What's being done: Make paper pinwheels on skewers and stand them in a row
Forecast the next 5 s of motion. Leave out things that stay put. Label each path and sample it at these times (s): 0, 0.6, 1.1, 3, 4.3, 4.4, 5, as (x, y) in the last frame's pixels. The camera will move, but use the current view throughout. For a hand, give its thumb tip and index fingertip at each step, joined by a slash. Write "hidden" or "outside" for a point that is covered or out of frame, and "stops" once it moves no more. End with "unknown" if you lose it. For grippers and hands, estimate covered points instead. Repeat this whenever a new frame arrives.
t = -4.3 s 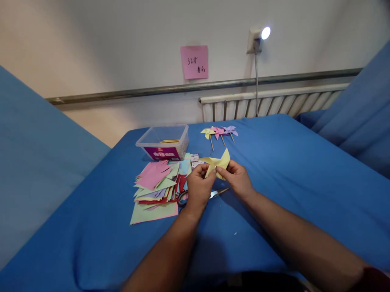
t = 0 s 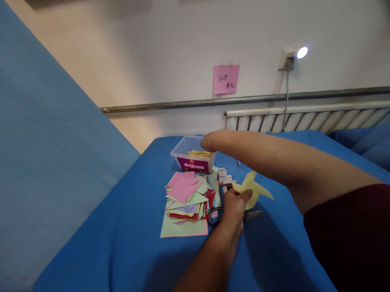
yellow paper pinwheel: (250, 190) (239, 176) (241, 169) (243, 171) stops
wooden skewer: hidden (268, 156) (253, 171) (251, 184) stops
left hand: (254, 191)/(252, 188) (245, 178)/(239, 174) (246, 171)/(241, 170) (247, 174)/(244, 175) stops
right hand: (197, 138)/(200, 139) (270, 160)/(265, 163) (256, 172)/(251, 174) (250, 182)/(251, 185) stops

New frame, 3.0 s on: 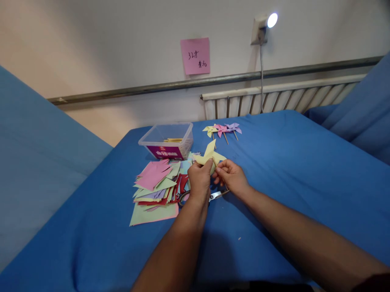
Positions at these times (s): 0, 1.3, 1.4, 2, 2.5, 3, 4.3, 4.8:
yellow paper pinwheel: (210, 157) (210, 157) (211, 157) (211, 156) (211, 156) (211, 156) (221, 148) (216, 152)
wooden skewer: (217, 169) (218, 169) (218, 169) (217, 167) (218, 167) (218, 168) (226, 170) (222, 175)
left hand: (213, 159)/(212, 161) (214, 159)/(212, 161) (214, 159)/(212, 161) (214, 158)/(211, 162) (213, 158)/(211, 163) (214, 158)/(212, 163) (208, 153)/(209, 152) (211, 154)/(210, 155)
right hand: (214, 167)/(218, 169) (215, 167)/(219, 170) (215, 167)/(219, 170) (217, 168)/(218, 171) (217, 169)/(218, 172) (217, 168)/(219, 171) (222, 159)/(223, 164) (217, 163)/(218, 166)

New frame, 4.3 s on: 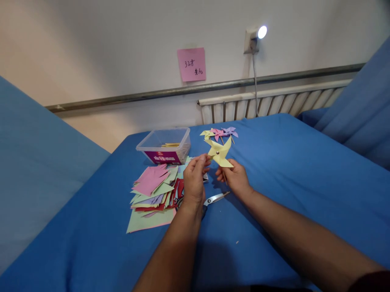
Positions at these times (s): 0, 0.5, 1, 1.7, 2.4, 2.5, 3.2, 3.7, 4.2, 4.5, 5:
yellow paper pinwheel: (218, 152) (213, 156) (208, 160) (217, 164) (218, 168) (218, 170) (214, 165) stops
wooden skewer: (224, 174) (220, 179) (214, 183) (216, 189) (214, 192) (215, 192) (216, 189) stops
left hand: (205, 157)/(207, 156) (208, 158)/(208, 159) (210, 161)/(205, 159) (218, 165)/(216, 164) (221, 168)/(217, 167) (220, 168)/(218, 168) (215, 165)/(212, 165) stops
right hand: (219, 163)/(221, 167) (214, 167)/(215, 170) (215, 168)/(214, 173) (224, 159)/(223, 163) (222, 163)/(217, 162) (221, 164)/(217, 162) (213, 176)/(218, 152) (214, 174)/(217, 154) (216, 173)/(219, 156) (215, 171)/(216, 168) (217, 166)/(219, 164)

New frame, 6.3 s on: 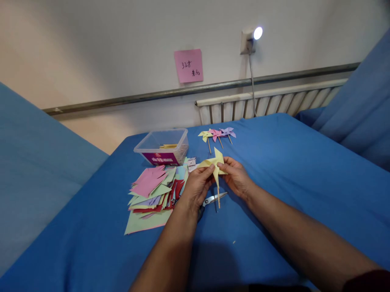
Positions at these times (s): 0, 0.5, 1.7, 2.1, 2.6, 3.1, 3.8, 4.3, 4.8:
yellow paper pinwheel: (216, 165) (215, 165) (215, 167) (215, 168) (215, 168) (213, 167) (202, 160) stops
wooden skewer: (218, 192) (217, 192) (224, 190) (225, 188) (227, 188) (222, 190) (211, 179) stops
left hand: (215, 166)/(217, 166) (216, 166)/(218, 166) (217, 169)/(217, 169) (216, 170)/(216, 170) (216, 168)/(218, 171) (218, 169)/(217, 169) (200, 161)/(200, 161) (204, 163)/(202, 164) (205, 162)/(202, 162)
right hand: (218, 164)/(219, 161) (217, 165)/(219, 162) (216, 167)/(219, 163) (216, 167)/(219, 163) (216, 166)/(218, 163) (214, 167)/(217, 164) (208, 173)/(212, 175) stops

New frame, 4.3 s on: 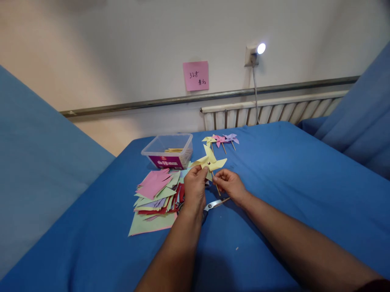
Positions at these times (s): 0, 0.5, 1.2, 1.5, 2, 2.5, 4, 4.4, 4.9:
yellow paper pinwheel: (209, 163) (208, 163) (194, 162) (204, 151) (242, 134) (240, 138) stops
wooden skewer: (215, 182) (215, 182) (205, 180) (213, 167) (245, 144) stops
left hand: (210, 167)/(207, 167) (210, 166)/(207, 166) (197, 162)/(195, 163) (202, 161)/(193, 158) (209, 167)/(206, 165) (210, 169)/(206, 166) (163, 192)/(160, 193) (155, 191)/(155, 195) (150, 190)/(149, 189)
right hand: (212, 177)/(216, 179) (211, 179)/(215, 181) (207, 187)/(211, 189) (215, 175)/(217, 180) (247, 149)/(246, 152) (246, 148)/(247, 151) (222, 180)/(218, 178) (222, 181)/(217, 179) (221, 183)/(217, 181)

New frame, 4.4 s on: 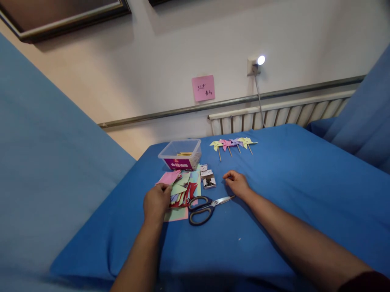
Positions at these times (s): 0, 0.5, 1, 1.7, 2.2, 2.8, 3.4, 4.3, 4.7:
pink paper square: (169, 178) (166, 179) (173, 183) (171, 179) (209, 156) (228, 169) (222, 167) (213, 168) (217, 169)
left hand: (171, 187)/(171, 190) (167, 186)/(165, 185) (176, 188)/(175, 196) (172, 183)/(170, 186) (205, 158)/(201, 158) (218, 177)/(226, 174) (219, 169)/(219, 168) (212, 168)/(210, 165) (217, 170)/(216, 166)
right hand: (227, 180)/(223, 179) (227, 182)/(223, 180) (227, 183)/(223, 182) (226, 184)/(221, 182) (224, 180)/(222, 179) (231, 165)/(227, 166) (228, 168)/(224, 168) (230, 175)/(229, 160) (224, 179)/(220, 177)

